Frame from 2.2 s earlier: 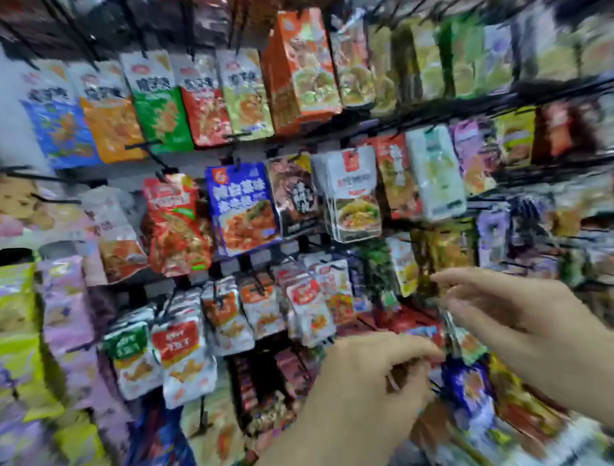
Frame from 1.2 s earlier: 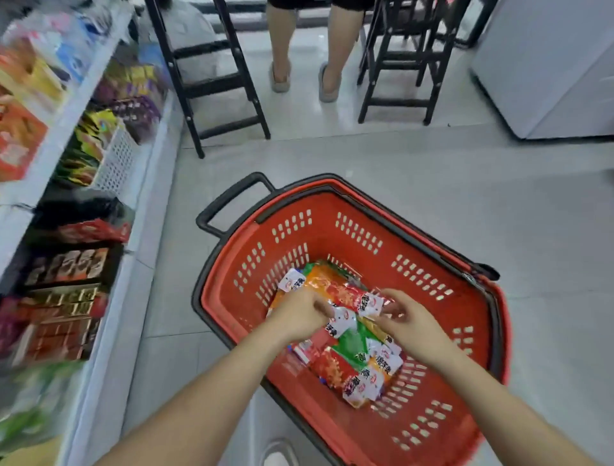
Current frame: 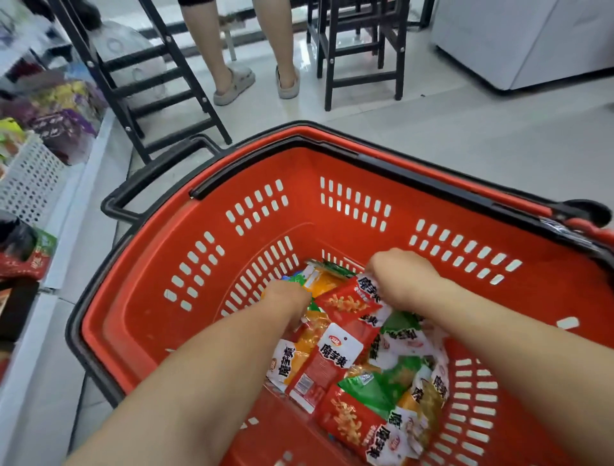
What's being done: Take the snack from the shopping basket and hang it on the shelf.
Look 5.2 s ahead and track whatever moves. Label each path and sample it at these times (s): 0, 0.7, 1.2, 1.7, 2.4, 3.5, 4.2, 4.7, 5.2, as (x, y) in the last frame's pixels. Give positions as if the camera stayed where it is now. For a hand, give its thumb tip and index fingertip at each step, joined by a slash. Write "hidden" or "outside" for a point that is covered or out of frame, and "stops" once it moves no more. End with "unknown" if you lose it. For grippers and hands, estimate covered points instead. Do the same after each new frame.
red konjac snack packet: hidden (348, 271) (338, 249) (349, 129) hidden hidden hidden hidden hidden
red konjac snack packet: (353, 300) (378, 125) (359, 163) outside hidden hidden hidden hidden hidden
green konjac snack packet: hidden (371, 218) (354, 212) (380, 225) hidden hidden hidden hidden hidden
left hand: (292, 320)/(293, 309) (330, 251)/(324, 243) (328, 224)/(305, 198) (295, 134)/(354, 25) unknown
right hand: (387, 281)/(371, 273) (385, 174)/(387, 175) (377, 202)/(374, 172) (366, 55)/(348, 32) unknown

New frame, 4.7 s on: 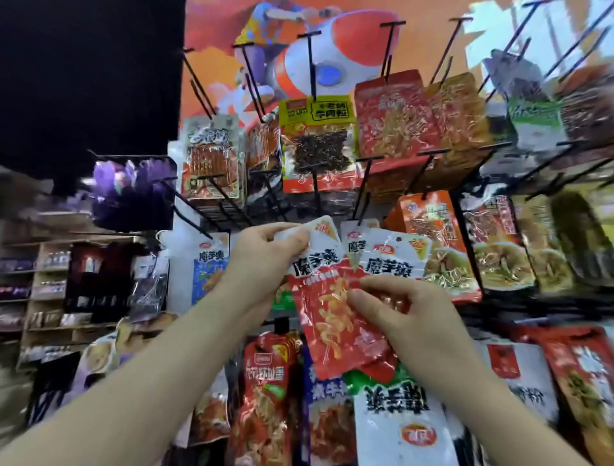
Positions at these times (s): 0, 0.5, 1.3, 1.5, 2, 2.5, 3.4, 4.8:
red konjac snack packet: (326, 296) (322, 238) (314, 246) (317, 249) (320, 267) (306, 280) hidden hidden
red konjac snack packet: (389, 274) (376, 264) (364, 279) (365, 278) (367, 270) (325, 242) (317, 235) (320, 264)
green konjac snack packet: (401, 404) (397, 351) (413, 340) (416, 340) (412, 341) (389, 334) (378, 279) (370, 277)
green konjac snack packet: hidden hidden hidden hidden hidden (344, 308) (324, 254) (379, 215)
left hand: (308, 230)/(310, 233) (323, 191)/(317, 191) (321, 192)/(325, 202) (317, 221)/(304, 185) (322, 226)/(323, 238) (312, 199)/(313, 202) (319, 192)/(320, 195) (321, 219)/(315, 240)
right hand: (346, 291)/(346, 287) (352, 262)/(351, 229) (336, 282)/(320, 237) (336, 286)/(323, 239) (349, 270)/(356, 227) (340, 271)/(328, 237) (328, 229)/(322, 198) (357, 213)/(359, 193)

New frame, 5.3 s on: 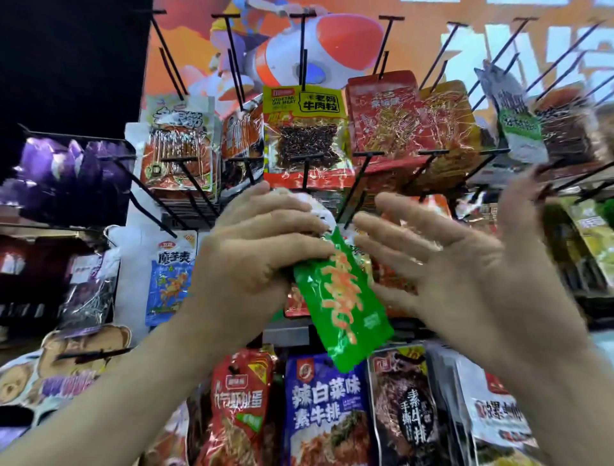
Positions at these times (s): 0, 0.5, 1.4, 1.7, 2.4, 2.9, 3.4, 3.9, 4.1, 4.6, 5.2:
green konjac snack packet: (360, 289) (348, 291) (242, 362) (185, 287) (220, 270) (230, 272) (246, 284) (248, 257) (256, 248) (259, 251) (254, 267)
green konjac snack packet: hidden hidden (332, 372) (312, 296) (260, 240) (278, 257) (276, 282) (264, 293) (258, 298) (242, 312) (242, 312)

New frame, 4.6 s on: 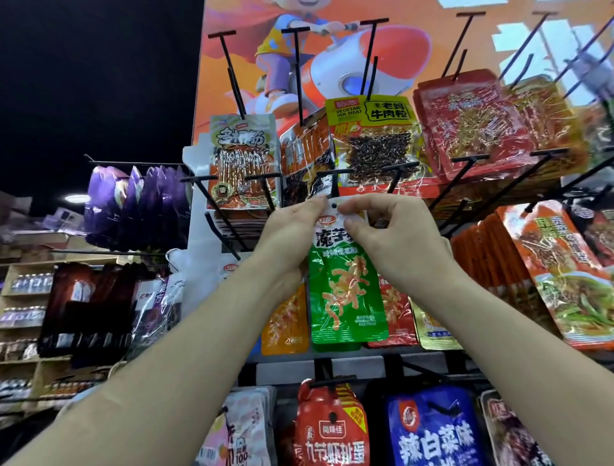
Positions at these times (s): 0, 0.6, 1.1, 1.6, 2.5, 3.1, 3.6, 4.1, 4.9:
green konjac snack packet: (343, 274) (333, 291) (341, 279) (349, 274) (329, 296) (331, 297) (330, 314) (330, 314) hidden
left hand: (329, 196)/(339, 204) (342, 251)/(330, 221) (337, 206)/(348, 218) (333, 207)/(339, 213) (334, 278)/(309, 248) (334, 287)/(305, 283) (308, 318)/(331, 317) unknown
right hand: (345, 214)/(337, 208) (344, 249)/(339, 217) (341, 227)/(335, 209) (337, 207)/(332, 199) (346, 283)/(329, 234) (357, 276)/(339, 240) (360, 299)/(351, 289) unknown

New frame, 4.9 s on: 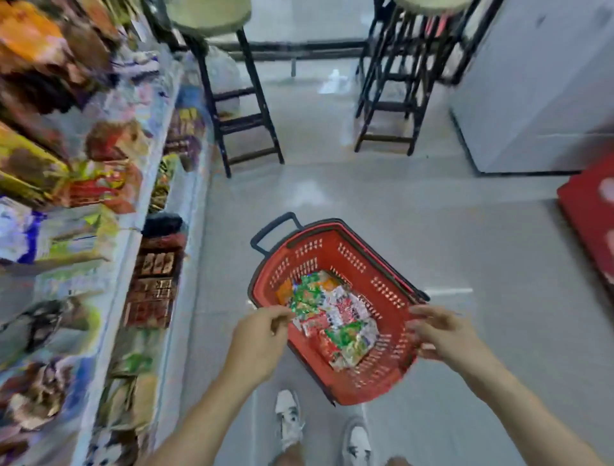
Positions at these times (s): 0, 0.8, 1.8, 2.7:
green konjac snack packet: hidden hidden (331, 286) (307, 256)
orange konjac snack packet: hidden (330, 291) (331, 295) (319, 274)
left hand: (280, 324)/(294, 314) (316, 306)/(319, 276) (323, 293)/(320, 293) (303, 261)/(301, 258)
right hand: (411, 330)/(404, 319) (332, 306)/(350, 288) (365, 303)/(364, 303) (362, 303)/(359, 297)

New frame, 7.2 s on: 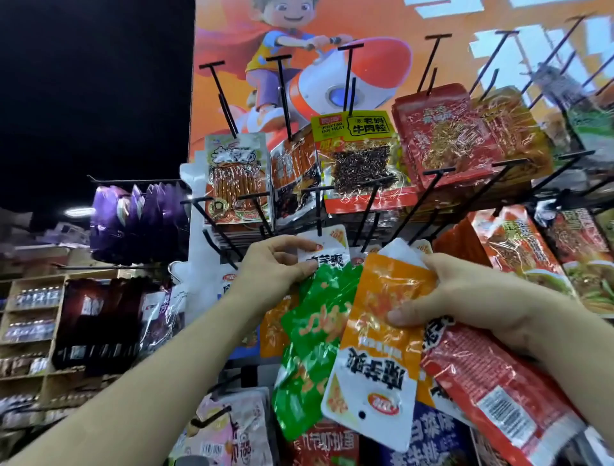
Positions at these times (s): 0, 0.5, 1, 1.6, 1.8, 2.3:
green konjac snack packet: (321, 269) (311, 292) (319, 359) stops
orange konjac snack packet: hidden hidden (374, 299) (352, 273) (322, 261) (233, 323)
bunch of green, red and orange snack packets: hidden hidden (407, 349) (409, 341) (414, 338) hidden
left hand: (315, 264)/(315, 248) (296, 252)/(310, 250) (331, 317)/(318, 287) (290, 264)/(285, 270) (266, 270)/(266, 270) (241, 253)/(238, 240)

